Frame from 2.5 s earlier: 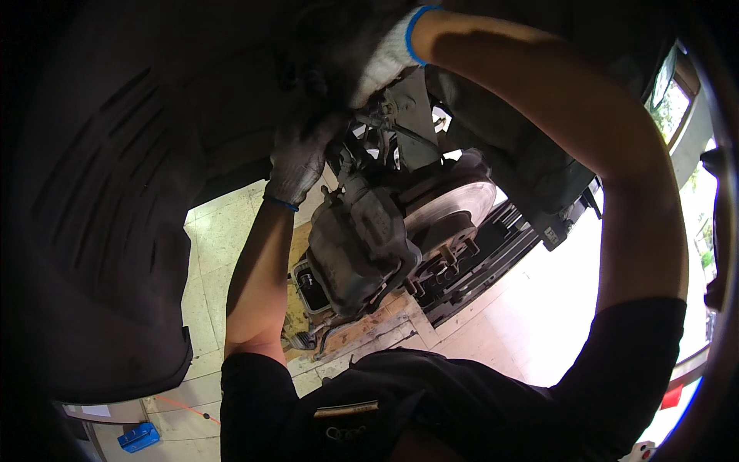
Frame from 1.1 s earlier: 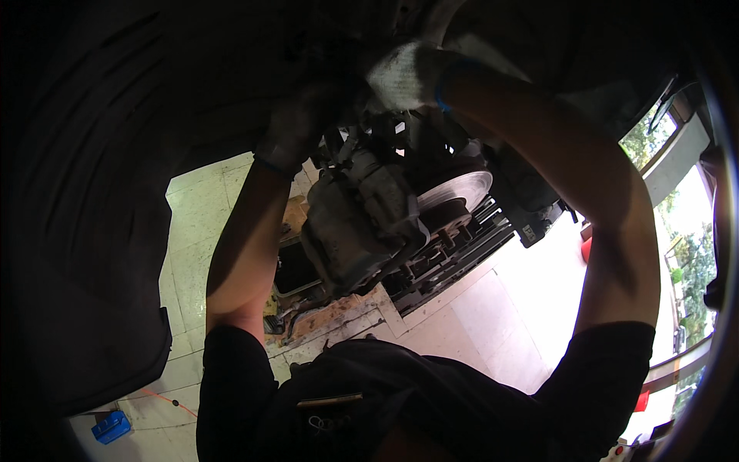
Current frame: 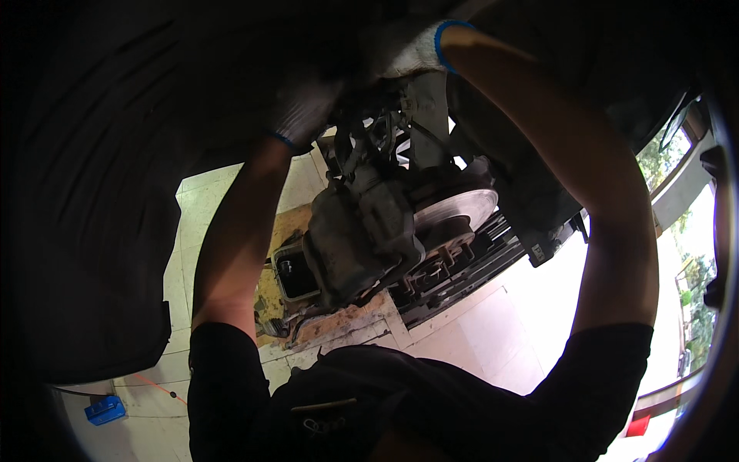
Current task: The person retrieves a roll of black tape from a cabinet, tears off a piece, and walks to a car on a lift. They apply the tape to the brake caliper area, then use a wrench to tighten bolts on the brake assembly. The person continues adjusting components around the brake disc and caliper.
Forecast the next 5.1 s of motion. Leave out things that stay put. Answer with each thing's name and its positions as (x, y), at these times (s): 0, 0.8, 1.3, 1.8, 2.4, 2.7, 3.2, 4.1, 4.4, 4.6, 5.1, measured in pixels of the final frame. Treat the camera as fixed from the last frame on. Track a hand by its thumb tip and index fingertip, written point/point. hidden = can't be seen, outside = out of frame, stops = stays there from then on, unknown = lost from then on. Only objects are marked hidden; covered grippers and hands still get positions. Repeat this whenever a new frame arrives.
left hand: (330, 93)/(330, 83) (354, 118)/(323, 125) (339, 118)/(358, 97) (358, 109)/(339, 93) (350, 115)/(344, 87) (324, 116)/(347, 97) (337, 111)/(351, 92) (337, 132)/(327, 118) (340, 128)/(334, 113) (336, 99)/(333, 79) (378, 116)/(357, 107)
right hand: (363, 76)/(366, 72) (364, 74)/(382, 71) (385, 126)/(400, 119) (370, 128)/(377, 112) (380, 100)/(390, 89) (407, 107)/(421, 91) (398, 148)/(393, 131) (385, 117)/(392, 83) (382, 125)/(383, 101) (385, 120)/(368, 97) (380, 104)/(383, 93)

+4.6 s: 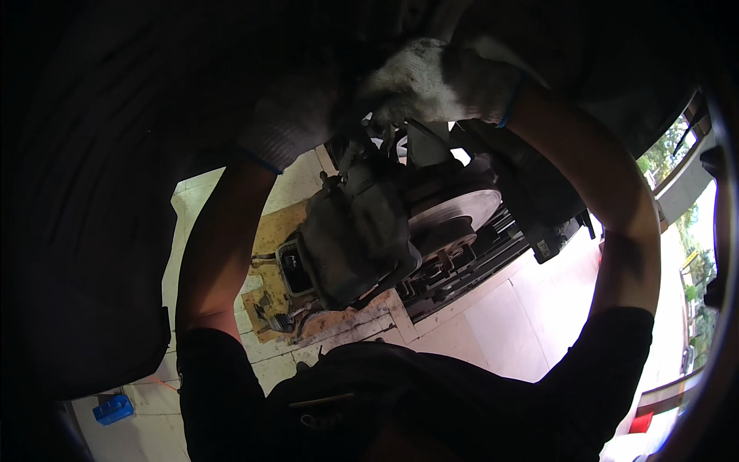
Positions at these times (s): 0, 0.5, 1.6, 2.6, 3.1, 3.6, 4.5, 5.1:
left hand: (330, 95)/(327, 74) (374, 112)/(354, 102) (327, 118)/(330, 111) (333, 123)/(340, 110) (340, 115)/(349, 118) (346, 112)/(359, 115) (348, 113)/(358, 115) (331, 109)/(349, 104)
right hand: (380, 116)/(363, 92) (375, 99)/(380, 87) (375, 118)/(375, 102) (371, 109)/(380, 105) (381, 99)/(391, 97) (377, 91)/(383, 88) (378, 104)/(377, 96) (379, 106)/(373, 96)

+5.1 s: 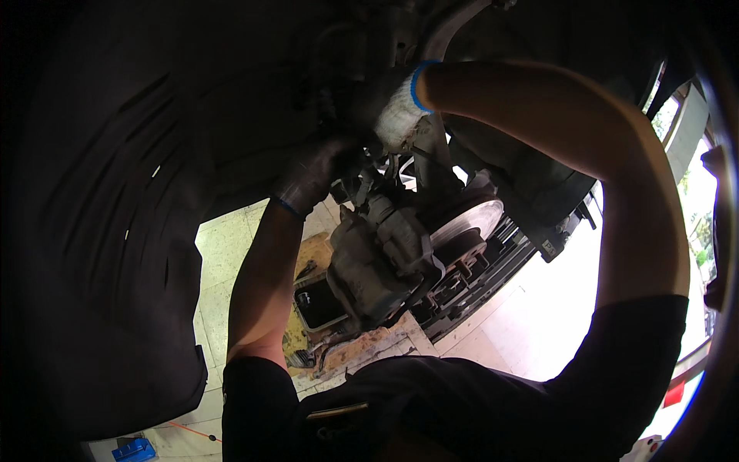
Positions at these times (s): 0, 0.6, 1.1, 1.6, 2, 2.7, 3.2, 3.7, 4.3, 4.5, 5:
brake disc, caliper and steering knuckle assembly: (416, 240) (416, 240) (416, 240) (414, 239) (413, 237) (400, 241) (396, 241) (400, 243) (409, 245) stops
left hand: (338, 147)/(352, 140) (346, 139)/(357, 131) (358, 126)/(376, 140) (357, 124)/(372, 138) (355, 124)/(371, 138) (369, 143)/(369, 146) (353, 150)/(358, 144) (346, 147)/(353, 135) (340, 151)/(361, 138) (333, 160)/(343, 145) (356, 140)/(354, 138)
right hand: (380, 139)/(373, 130) (380, 138)/(370, 127) (379, 99)/(387, 88) (437, 97)/(426, 101) (437, 123)/(424, 121) (422, 133)/(412, 129) (419, 130)/(407, 130) (386, 137)/(371, 108) (390, 137)/(394, 115) (402, 138)/(404, 117) (403, 164)/(416, 149)

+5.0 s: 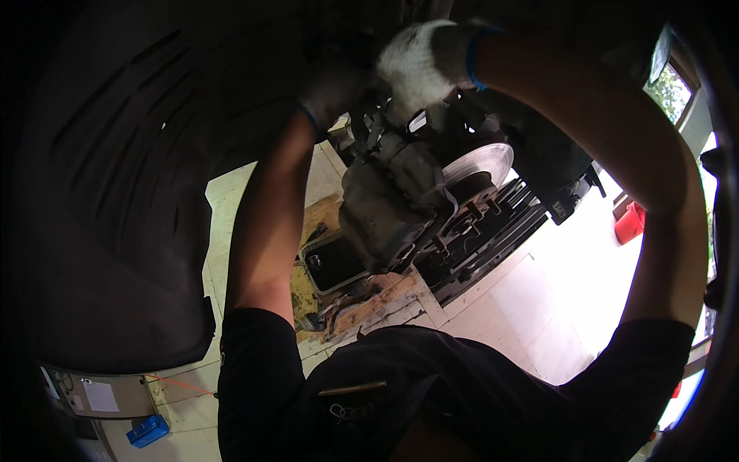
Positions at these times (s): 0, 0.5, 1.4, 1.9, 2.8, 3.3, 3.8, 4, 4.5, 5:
brake disc, caliper and steering knuckle assembly: (425, 191) (424, 185) (402, 188) (381, 201) (339, 288) (343, 290) (352, 290) (353, 287) (399, 212) (430, 199)
left hand: (366, 91)/(364, 90) (378, 76)/(368, 68) (394, 90)/(385, 86) (333, 93)/(347, 75) (215, 106)/(223, 97) (244, 88)/(240, 81) (259, 78)/(246, 69) (265, 75)/(249, 65) (334, 57)/(303, 56) (394, 83)/(374, 76)
right hand: (414, 109)/(427, 96) (434, 132)/(427, 95) (542, 188)/(538, 175) (420, 109)/(411, 97) (436, 112)/(417, 99) (471, 172)/(460, 172) (438, 253)/(434, 257) (440, 270)/(438, 277) (449, 273)/(446, 281) (529, 175)/(538, 155)

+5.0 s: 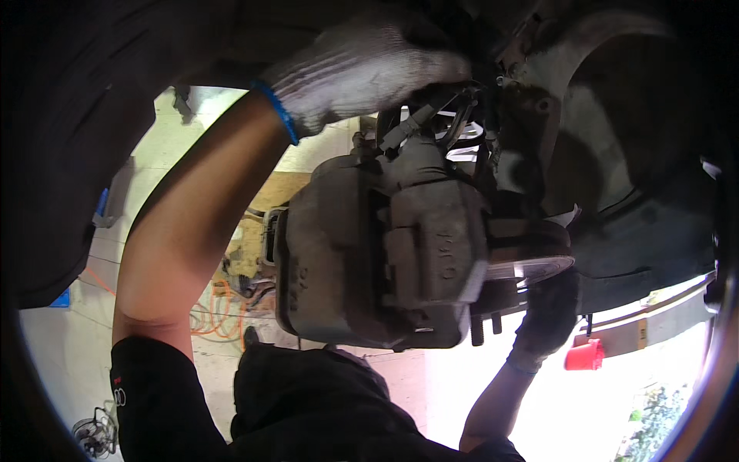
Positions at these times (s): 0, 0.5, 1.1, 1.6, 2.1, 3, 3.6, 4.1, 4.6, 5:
brake disc, caliper and steering knuckle assembly: (421, 248) (428, 286) (370, 279) (349, 283) (354, 299) (352, 281) (336, 289) (342, 282) (333, 291) (331, 285)
left hand: (475, 72)/(448, 57) (453, 106)/(469, 80) (413, 84)/(443, 62) (355, 71)/(400, 56) (222, 183)/(242, 169) (262, 105)/(273, 90) (303, 251)/(182, 210) (270, 239)/(170, 183) (266, 258)/(184, 180) (265, 259)/(203, 180)
right hand: (543, 285)/(565, 269) (554, 304)/(596, 265) (513, 281)/(552, 252) (506, 270)/(541, 250) (516, 270)/(547, 249) (520, 310)/(538, 256) (530, 323)/(567, 291) (523, 326)/(563, 302) (516, 331)/(552, 306) (518, 317)/(548, 290)

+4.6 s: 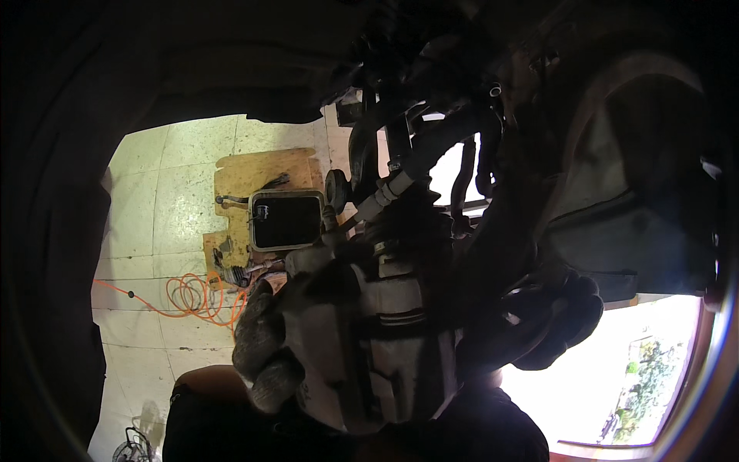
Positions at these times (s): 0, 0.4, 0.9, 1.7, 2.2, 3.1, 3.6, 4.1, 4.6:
brake disc, caliper and steering knuckle assembly: (410, 329) (399, 322) (406, 299) (390, 292) (394, 293) (397, 314) (385, 258) (368, 223) (381, 226)
left hand: (407, 369)/(297, 336) (389, 358)/(306, 312) (185, 237)/(213, 168) (408, 110)/(421, 87) (414, 106)/(430, 90) (337, 185)/(349, 160) (329, 160)/(345, 149) (335, 115)/(341, 105) (315, 135)/(315, 112)
right hand: (543, 324)/(571, 302) (545, 313)/(568, 289) (546, 305)/(566, 280) (551, 300)/(564, 259) (555, 303)/(575, 256) (549, 299)/(569, 269) (551, 291)/(564, 253) (558, 276)/(581, 241) (549, 291)/(562, 264)

